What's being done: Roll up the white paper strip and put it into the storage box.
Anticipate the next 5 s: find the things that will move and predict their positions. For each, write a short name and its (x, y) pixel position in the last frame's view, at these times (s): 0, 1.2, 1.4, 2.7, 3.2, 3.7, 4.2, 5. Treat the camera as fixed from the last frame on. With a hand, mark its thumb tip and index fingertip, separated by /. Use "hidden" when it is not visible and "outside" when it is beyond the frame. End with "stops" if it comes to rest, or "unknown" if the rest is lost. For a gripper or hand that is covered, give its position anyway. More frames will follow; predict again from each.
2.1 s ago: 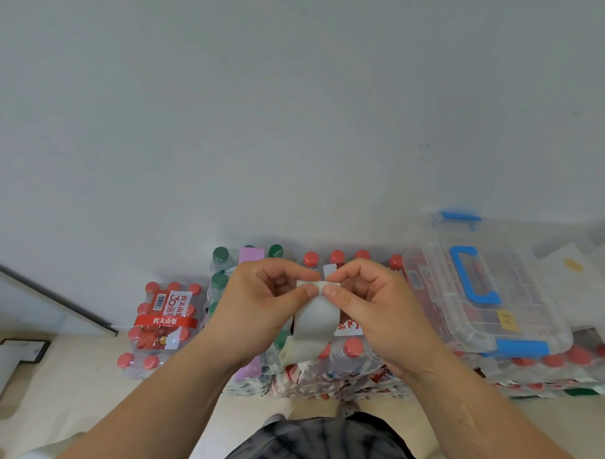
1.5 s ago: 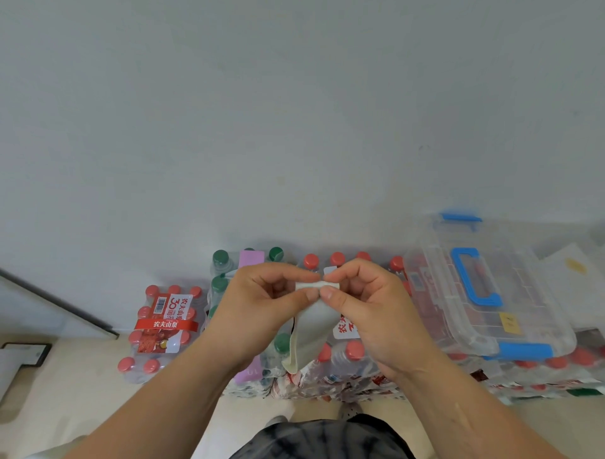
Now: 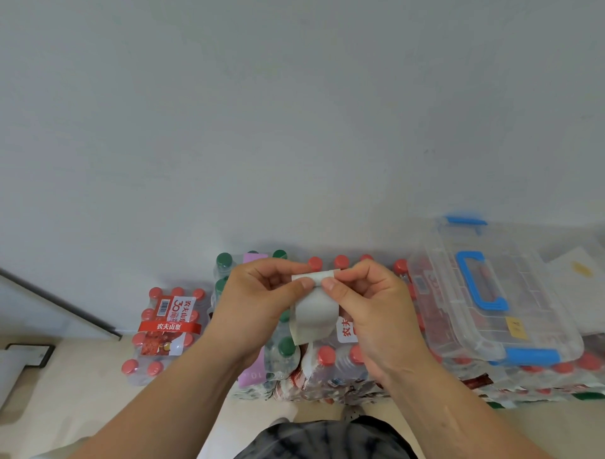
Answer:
white paper strip: (315, 303) (320, 307) (321, 303) (320, 293) (321, 287) (319, 295) (329, 297) (336, 285)
left hand: (310, 280)/(316, 269) (315, 274)/(321, 270) (318, 280)/(318, 271) (315, 268)/(320, 256) (313, 266)/(315, 251) (313, 278)/(311, 263) (323, 278)/(322, 260) (338, 267)/(334, 246)
right hand: (325, 282)/(335, 283) (328, 286)/(339, 268) (328, 278)/(339, 270) (333, 282)/(344, 255) (327, 285)/(334, 288) (335, 272)/(334, 287) (337, 271)/(334, 272) (345, 253)/(351, 259)

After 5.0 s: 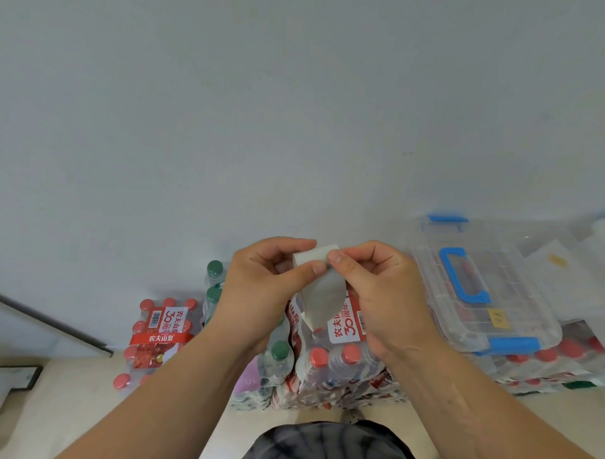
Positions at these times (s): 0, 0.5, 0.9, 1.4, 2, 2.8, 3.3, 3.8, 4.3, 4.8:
white paper strip: (320, 283) (320, 288) (318, 293) (322, 291) (326, 292) (340, 317) (387, 317) (409, 329) (419, 300) (427, 309)
left hand: (322, 265)/(318, 245) (323, 275)/(320, 250) (315, 274)/(314, 255) (319, 272)/(319, 253) (323, 279)/(321, 260) (329, 301)/(331, 282) (371, 302)/(372, 287) (399, 318)/(394, 298) (411, 303)/(410, 283) (423, 306)/(437, 280)
right hand: (329, 252)/(334, 258) (331, 253)/(338, 262) (334, 256)/(342, 271) (340, 263)/(344, 266) (341, 262)/(346, 273) (352, 296)/(351, 279) (398, 296)/(405, 295) (428, 305)/(425, 314) (442, 287)/(433, 293) (434, 302)/(436, 293)

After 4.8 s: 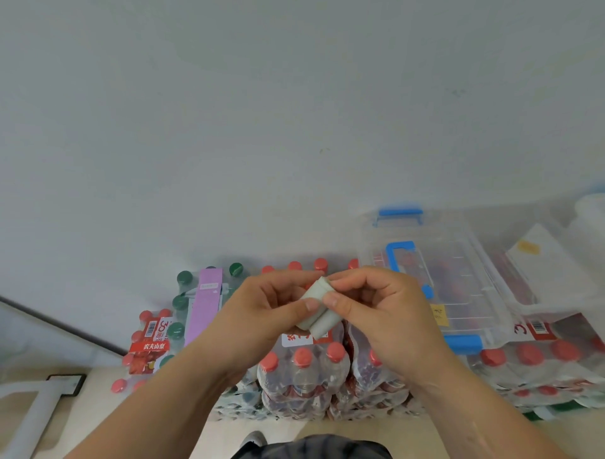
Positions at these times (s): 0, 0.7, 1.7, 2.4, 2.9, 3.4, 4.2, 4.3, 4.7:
white paper strip: (319, 305) (322, 304) (299, 303) (296, 298) (307, 288) (307, 269) (350, 272) (360, 273) (481, 267)
left hand: (315, 302)/(329, 274) (336, 342)/(329, 276) (302, 326)/(298, 274) (295, 324)/(296, 272) (323, 313)/(308, 265) (312, 290)/(305, 239) (348, 282)/(361, 253) (356, 283)/(379, 253) (476, 282)/(517, 292)
right hand: (328, 298)/(328, 288) (325, 292)/(330, 295) (305, 298)/(304, 288) (305, 287)/(307, 264) (316, 283)/(318, 259) (307, 276)/(311, 258) (357, 279)/(365, 261) (368, 281)/(374, 266) (514, 290)/(509, 277)

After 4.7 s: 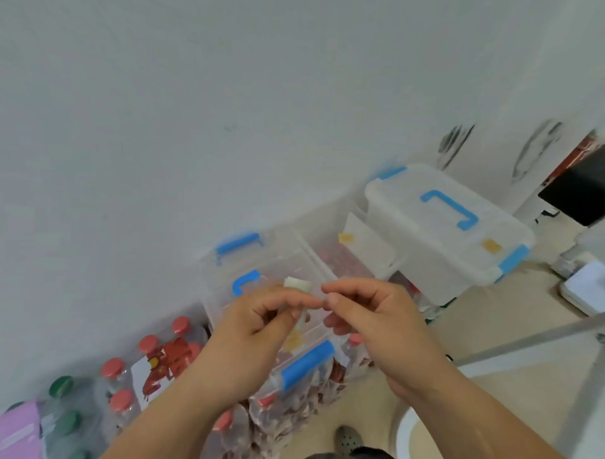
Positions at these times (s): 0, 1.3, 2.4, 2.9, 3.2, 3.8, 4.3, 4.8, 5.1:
white paper strip: (297, 292) (345, 264) stops
left hand: (299, 305)/(327, 305) (358, 297)/(354, 284) (359, 295)/(354, 279) (359, 297)/(351, 284) (356, 298)/(348, 288) (358, 294)/(355, 280) (350, 297)/(349, 286) stops
right hand: (330, 297)/(323, 287) (367, 285)/(361, 294) (367, 284)/(363, 295) (364, 290)/(358, 294) stops

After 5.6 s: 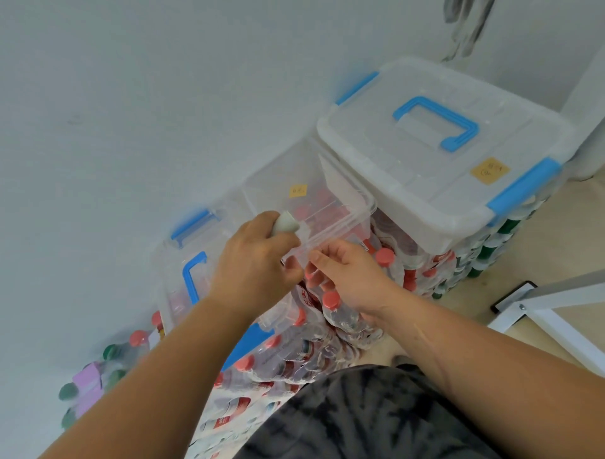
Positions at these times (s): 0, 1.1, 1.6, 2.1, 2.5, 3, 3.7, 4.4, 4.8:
white paper strip: (285, 224) (250, 200) (245, 177) (220, 163) (221, 174) (195, 226) (80, 315) (71, 327) (145, 235)
small clear lid with yellow sticker: (303, 192) (290, 185) (287, 180) (278, 175) (278, 169) (274, 185) (227, 260) stops
left hand: (290, 262)/(293, 247) (274, 221)/(271, 221) (265, 196)/(258, 204) (247, 189)/(241, 196) (250, 201)/(243, 204) (239, 240)/(233, 236) (148, 304)/(160, 302) (163, 299)/(135, 292) (218, 241)/(185, 225)
right hand: (312, 252)/(309, 265) (307, 254)/(301, 265) (305, 256)/(301, 271) (303, 258)/(299, 271) (306, 254)/(309, 280) (309, 181)/(298, 204) (249, 274)/(257, 234) (170, 293)/(187, 284) (212, 229)/(215, 222)

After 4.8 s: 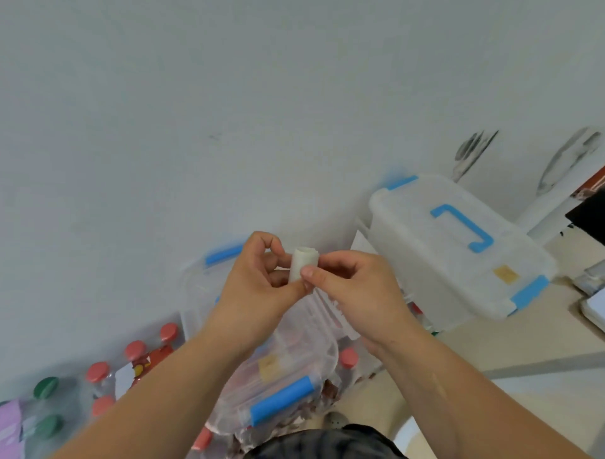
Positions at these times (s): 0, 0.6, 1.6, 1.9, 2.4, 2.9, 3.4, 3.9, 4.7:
white paper strip: (303, 265) (322, 260) (309, 274) (308, 275) (315, 273) stops
small clear lid with yellow sticker: (263, 293) (263, 293) (263, 293) (263, 293) (263, 293) (263, 293) (258, 305) (277, 280) (337, 259)
left hand: (310, 281)/(282, 259) (334, 292)/(303, 254) (336, 295)/(303, 247) (335, 295)/(303, 246) (323, 284)/(290, 243) (232, 341)/(188, 292) (223, 383)/(191, 305) (253, 361)/(214, 276) (353, 319)/(309, 248)
right hand: (304, 268)/(307, 263) (313, 258)/(324, 265) (305, 280)/(314, 280) (309, 279)/(315, 281) (329, 254)/(326, 265) (269, 304)/(290, 271) (249, 310)/(287, 282) (330, 267)/(316, 240) (333, 269)/(346, 246)

